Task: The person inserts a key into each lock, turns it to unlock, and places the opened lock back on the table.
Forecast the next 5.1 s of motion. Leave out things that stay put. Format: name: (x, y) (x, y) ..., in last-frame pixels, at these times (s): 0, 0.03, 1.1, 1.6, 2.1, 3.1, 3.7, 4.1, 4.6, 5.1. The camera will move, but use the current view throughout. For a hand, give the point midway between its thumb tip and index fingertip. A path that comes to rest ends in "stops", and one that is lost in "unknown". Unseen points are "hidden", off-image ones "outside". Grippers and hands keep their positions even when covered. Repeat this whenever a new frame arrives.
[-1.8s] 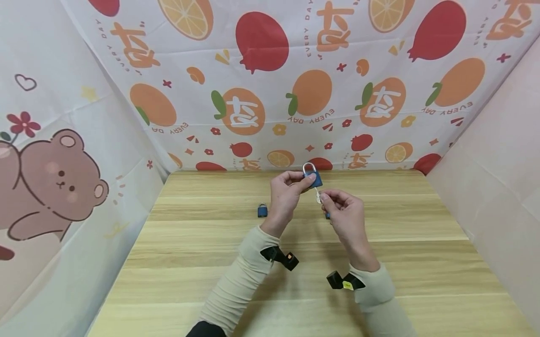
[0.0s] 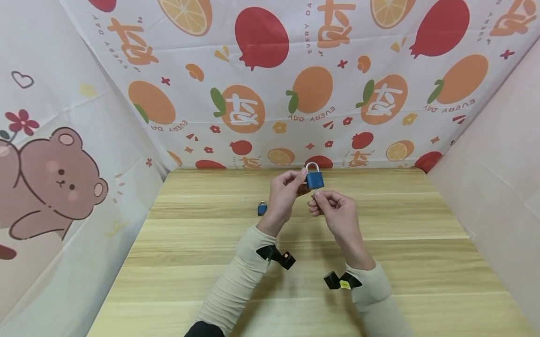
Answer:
right hand: (300, 195) (300, 195) (297, 198) (297, 200) (298, 196) (298, 198) (297, 199) (300, 193) (305, 177) (301, 181)

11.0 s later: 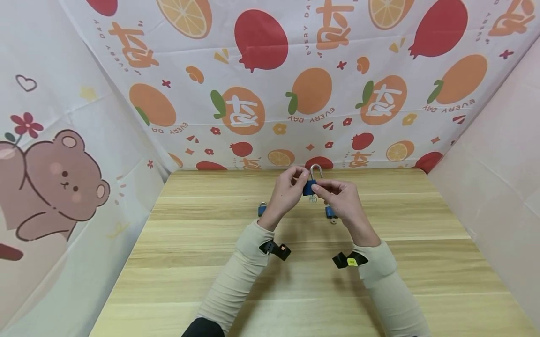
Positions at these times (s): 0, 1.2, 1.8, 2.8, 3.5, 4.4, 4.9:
blue padlock: (310, 187) (310, 188) (305, 195) (303, 203) (302, 208) stops
small silver key: (313, 198) (312, 198) (307, 204) (305, 213) (305, 217) stops
left hand: (295, 173) (293, 187) (290, 198) (287, 206) (287, 211) stops
right hand: (300, 184) (301, 184) (296, 193) (294, 204) (293, 209) stops

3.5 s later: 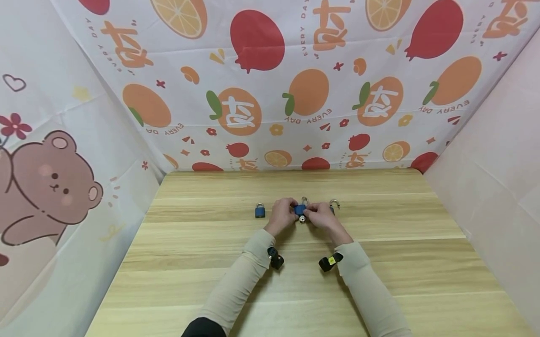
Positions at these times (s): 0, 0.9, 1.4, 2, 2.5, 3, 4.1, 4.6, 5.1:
left hand: (284, 212) (283, 213) (282, 213) (280, 211) (278, 201) (264, 198) (240, 242) (244, 250) (241, 247)
right hand: (290, 211) (288, 214) (289, 212) (290, 209) (292, 201) (292, 196) (293, 198) (309, 199) (320, 196)

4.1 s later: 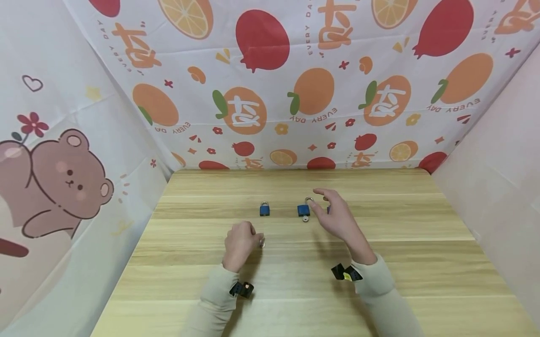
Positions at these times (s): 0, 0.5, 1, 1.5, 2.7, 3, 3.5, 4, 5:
small silver key: (262, 242) hidden hidden hidden (259, 238) (259, 237) (260, 233) (265, 220) (271, 206)
left hand: (244, 240) (249, 247) (245, 245) (245, 244) (244, 243) (244, 244) (245, 236) (249, 222) (256, 209)
right hand: (298, 197) (313, 198) (325, 195) (325, 197) (324, 198) (323, 198) (323, 197) (321, 197) (314, 194)

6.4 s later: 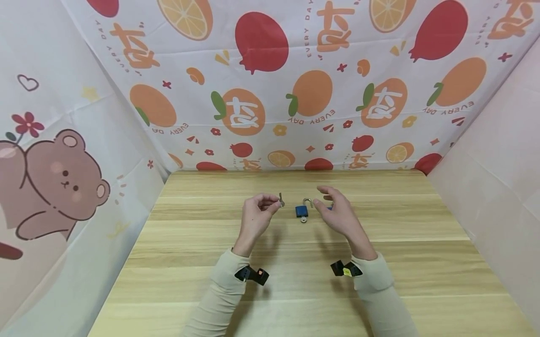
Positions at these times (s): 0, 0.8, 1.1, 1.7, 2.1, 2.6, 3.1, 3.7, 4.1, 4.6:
small silver key: (281, 200) (286, 198) (288, 198) (294, 197) (296, 198) (296, 197) (296, 196) (296, 196) (299, 194) (304, 193)
left hand: (266, 203) (271, 201) (272, 201) (277, 200) (278, 200) (278, 200) (278, 199) (279, 200) (279, 199) (266, 195)
right hand: (301, 195) (296, 194) (293, 194) (287, 196) (285, 197) (285, 197) (283, 198) (283, 198) (286, 195) (291, 195)

